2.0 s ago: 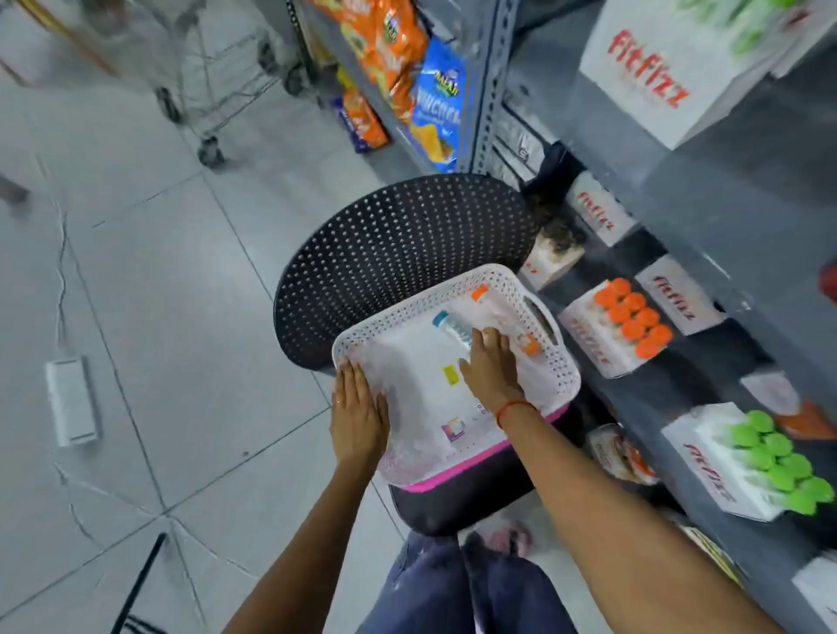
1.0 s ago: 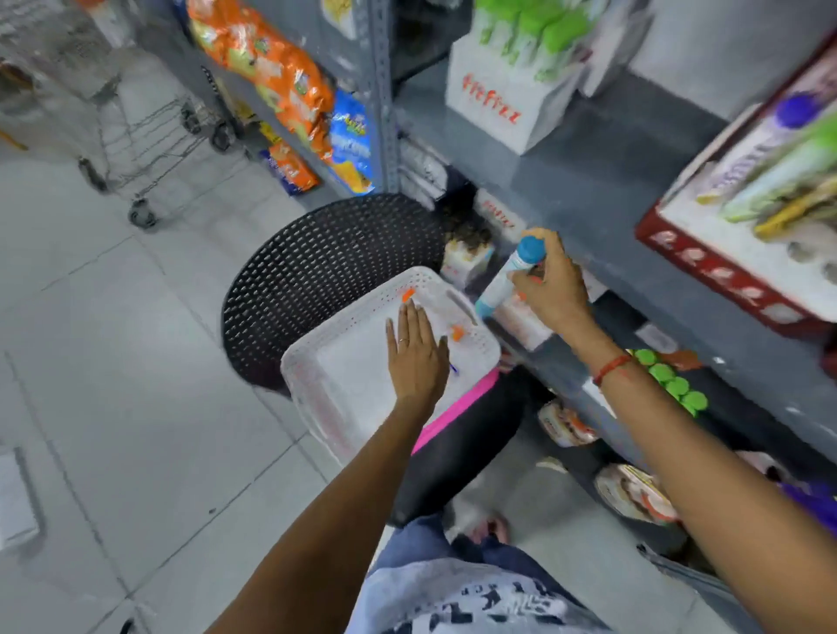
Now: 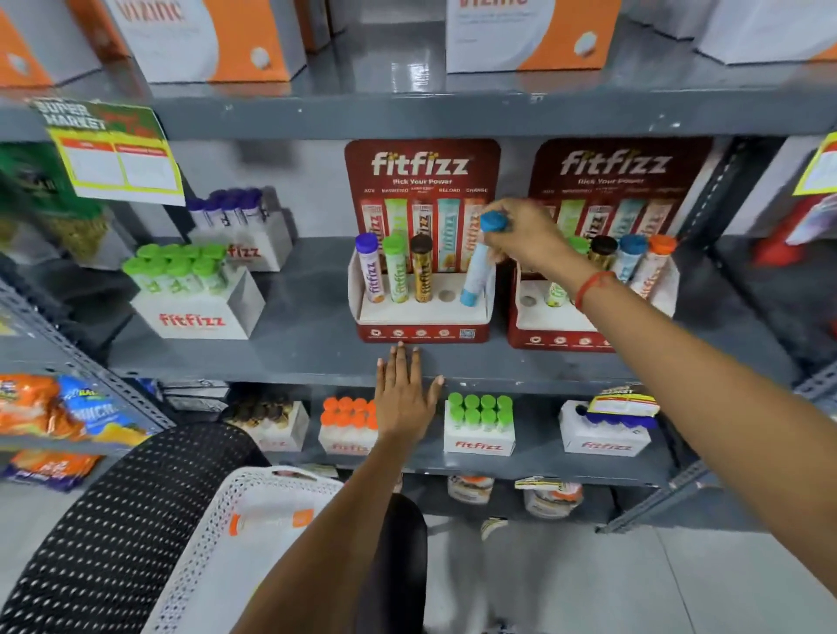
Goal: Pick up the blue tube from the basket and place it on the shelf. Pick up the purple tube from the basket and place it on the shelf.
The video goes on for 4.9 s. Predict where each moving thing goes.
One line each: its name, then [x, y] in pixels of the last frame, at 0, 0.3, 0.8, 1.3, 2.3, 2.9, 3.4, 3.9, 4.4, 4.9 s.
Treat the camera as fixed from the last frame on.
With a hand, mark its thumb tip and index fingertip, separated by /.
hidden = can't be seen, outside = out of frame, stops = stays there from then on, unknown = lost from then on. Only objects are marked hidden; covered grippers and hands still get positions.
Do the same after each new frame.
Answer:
blue-capped tube: [481, 259] [465, 261] [473, 246] [467, 252] [450, 269] stops
purple-capped tube: [288, 619] [288, 619] [288, 619] [288, 619] [288, 619] [288, 619] [288, 619] [302, 611] [291, 533] [476, 363]
left hand: [440, 373]/[414, 350] [436, 376]/[412, 345] [436, 378]/[414, 344] [435, 378]/[413, 345] [436, 379]/[413, 345] [314, 489]/[283, 468] outside outside [248, 602]/[213, 593] [424, 391]/[402, 370]
right hand: [484, 242]/[483, 221] [463, 232]/[468, 223] [479, 223]/[483, 204] [481, 229]/[459, 210] [444, 256]/[449, 230] [297, 435]/[297, 424] [295, 558]/[303, 528] [306, 559]/[311, 529] [291, 508]/[311, 501] [465, 331]/[493, 328]

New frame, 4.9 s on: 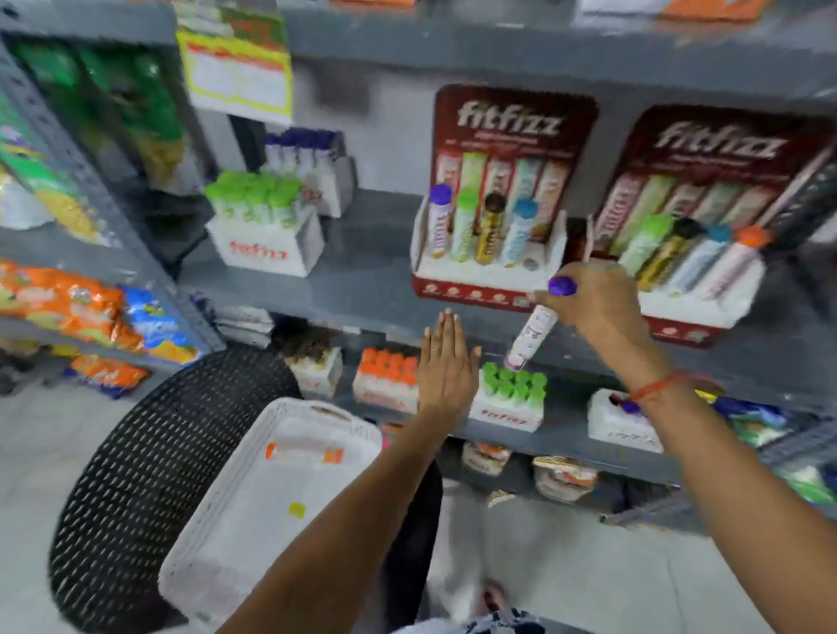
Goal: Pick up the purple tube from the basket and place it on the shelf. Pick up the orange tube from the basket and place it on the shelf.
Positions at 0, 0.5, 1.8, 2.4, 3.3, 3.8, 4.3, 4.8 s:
purple-capped tube: [538, 324] [639, 244] [607, 247] stops
orange-capped tube: [303, 454] [303, 454] [303, 454] [303, 454] [280, 450] [322, 449] [444, 342] [570, 231]
left hand: [471, 350]/[450, 328] [510, 350]/[491, 320] [515, 356]/[493, 320] [439, 369]/[424, 352] [232, 588]/[183, 586] [260, 544]/[210, 546] [405, 364]/[376, 339] [485, 345]/[454, 320]
right hand: [528, 293]/[556, 294] [654, 226]/[668, 209] [607, 235]/[620, 216] [447, 318]/[449, 305] [278, 458]/[265, 459] [310, 435]/[303, 412] [441, 335]/[439, 302] [573, 214]/[573, 179]

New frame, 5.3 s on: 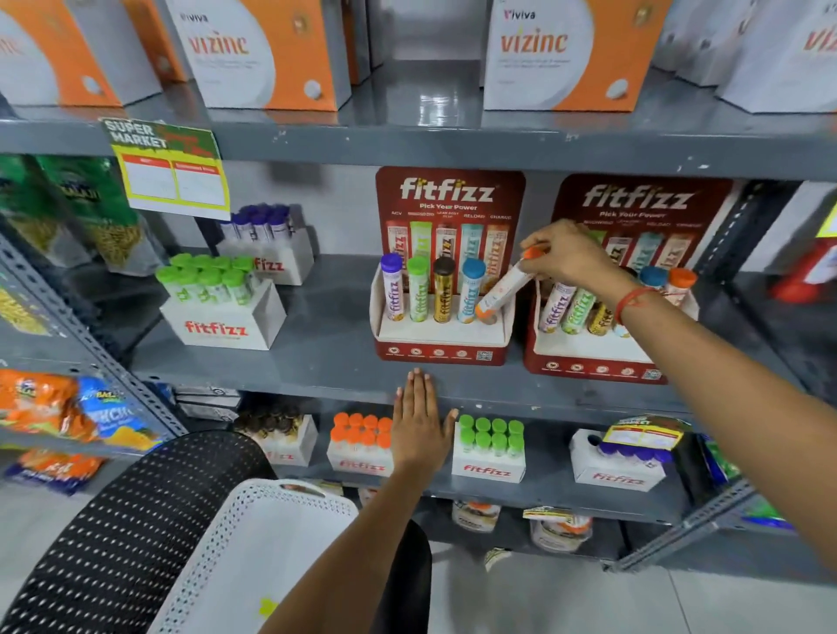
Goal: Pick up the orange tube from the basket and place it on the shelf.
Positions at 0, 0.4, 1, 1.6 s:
right hand: [522, 265]/[522, 252] [519, 267]/[517, 250] [509, 272]/[505, 251] [501, 281]/[513, 249]

